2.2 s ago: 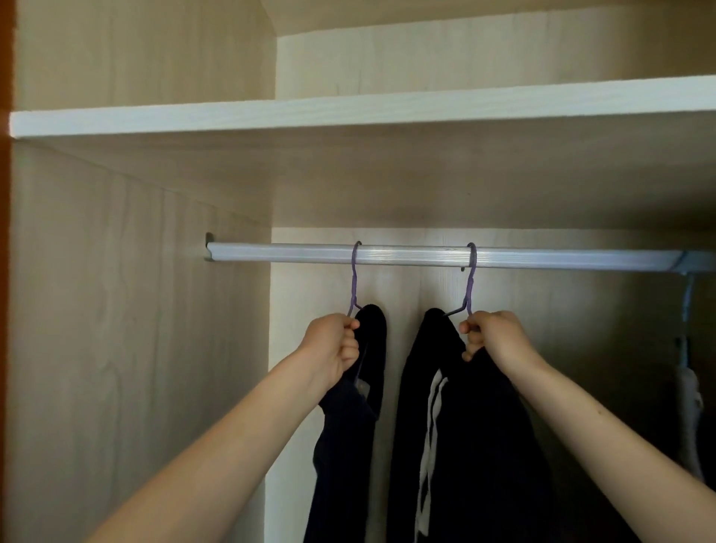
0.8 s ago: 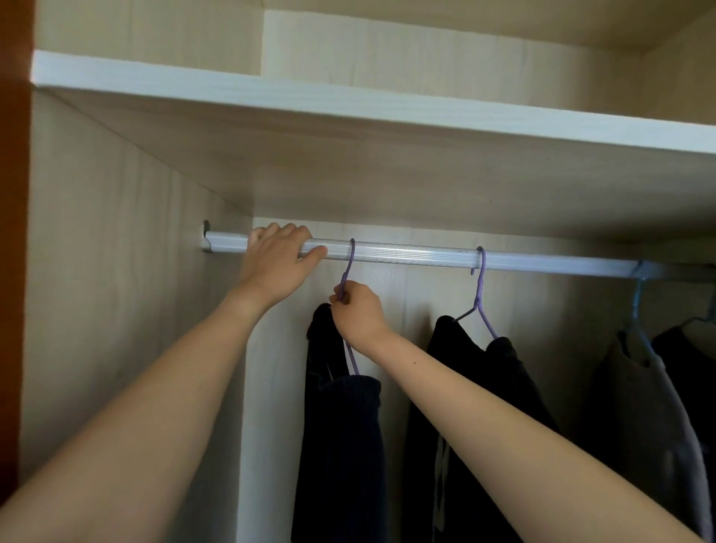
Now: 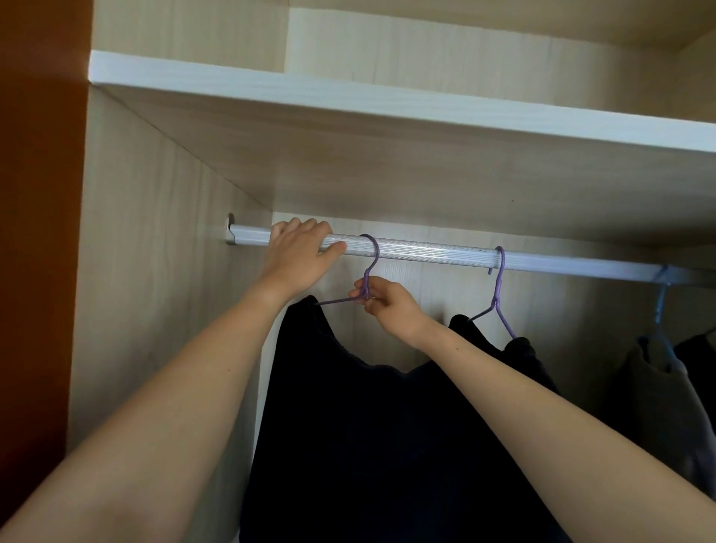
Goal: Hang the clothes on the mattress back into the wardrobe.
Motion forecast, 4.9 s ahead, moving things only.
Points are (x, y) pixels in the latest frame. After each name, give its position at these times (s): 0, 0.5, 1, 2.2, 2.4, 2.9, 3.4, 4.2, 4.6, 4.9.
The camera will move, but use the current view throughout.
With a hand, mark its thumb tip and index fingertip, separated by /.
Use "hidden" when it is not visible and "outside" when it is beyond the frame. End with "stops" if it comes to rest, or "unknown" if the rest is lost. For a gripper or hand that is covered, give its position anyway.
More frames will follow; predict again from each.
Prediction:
navy garment on purple hanger: (358, 448) (379, 451) stops
black drawstring hoodie on purple hanger: (509, 364) (557, 450) (565, 460) (561, 473) (562, 442) stops
mauve shirt on blue hanger: (660, 420) (660, 420) (660, 420) (660, 420) (660, 420) (703, 486) (699, 511) stops
black garment on teal hanger: (700, 375) (700, 375) (700, 375) (700, 375) (700, 375) (700, 375) (700, 375) outside outside outside
left hand: (342, 239)/(329, 245) (342, 239)/(330, 245) (340, 240)/(327, 246) (377, 232)/(369, 218) (471, 239)/(456, 225) (586, 266)/(570, 258) (574, 260)/(571, 257) stops
right hand: (380, 306)/(361, 293) (499, 311)/(502, 302) (544, 340)/(514, 322) (544, 321)/(535, 316) (599, 310)/(592, 301) (680, 351)/(673, 338) (672, 352)/(657, 333) outside outside outside

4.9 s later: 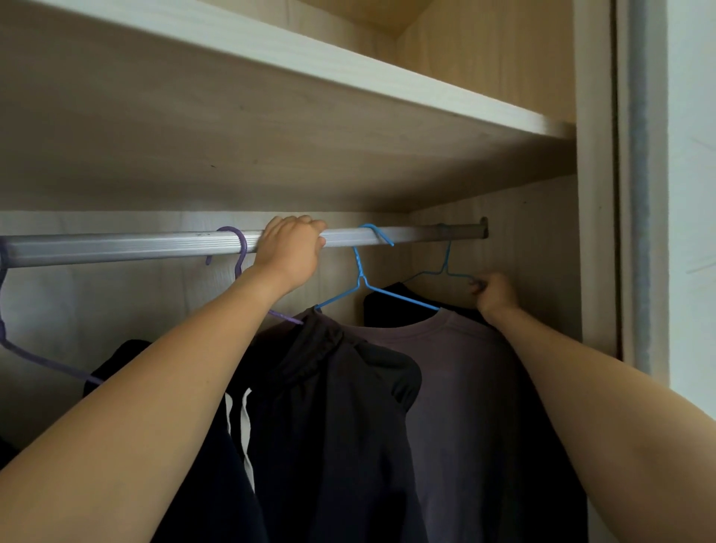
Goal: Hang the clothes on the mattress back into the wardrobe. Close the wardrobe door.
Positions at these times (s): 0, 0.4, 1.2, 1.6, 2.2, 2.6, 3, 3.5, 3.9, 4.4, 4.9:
black garment on teal hanger: (548, 448) (537, 446) (517, 438) (528, 445) (580, 480) (580, 480) (580, 480) (580, 480) hidden hidden hidden
white sliding wardrobe door: (677, 235) (677, 235) (677, 235) (677, 235) (677, 235) (677, 235) (677, 235) (677, 235) outside outside hidden
left hand: (319, 230)/(321, 226) (320, 234)/(321, 227) (320, 234)/(322, 229) (320, 235)/(322, 228) (341, 473)/(356, 443) outside outside outside outside unknown
right hand: (483, 282)/(473, 285) (485, 280)/(475, 286) (474, 296)/(475, 290) (480, 285)/(476, 280) outside/(501, 518) outside outside outside outside outside unknown

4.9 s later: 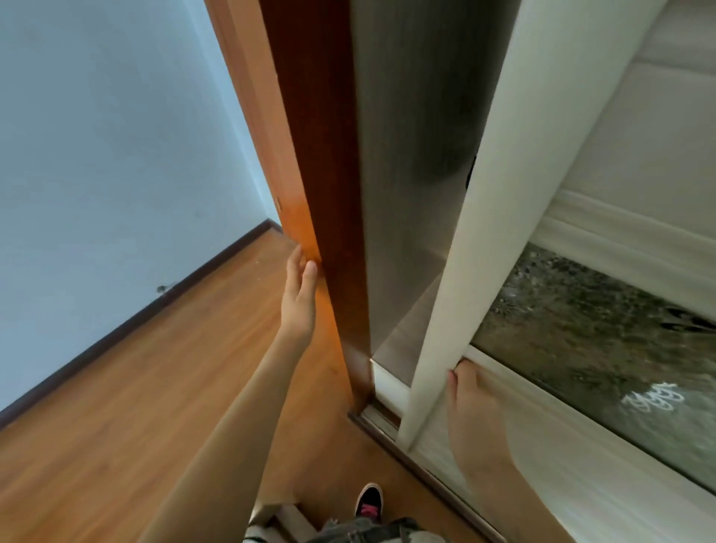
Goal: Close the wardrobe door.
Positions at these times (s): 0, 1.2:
white sliding wardrobe door: (593, 330) (471, 232)
right hand: (446, 383)/(452, 380) (345, 313)/(356, 303)

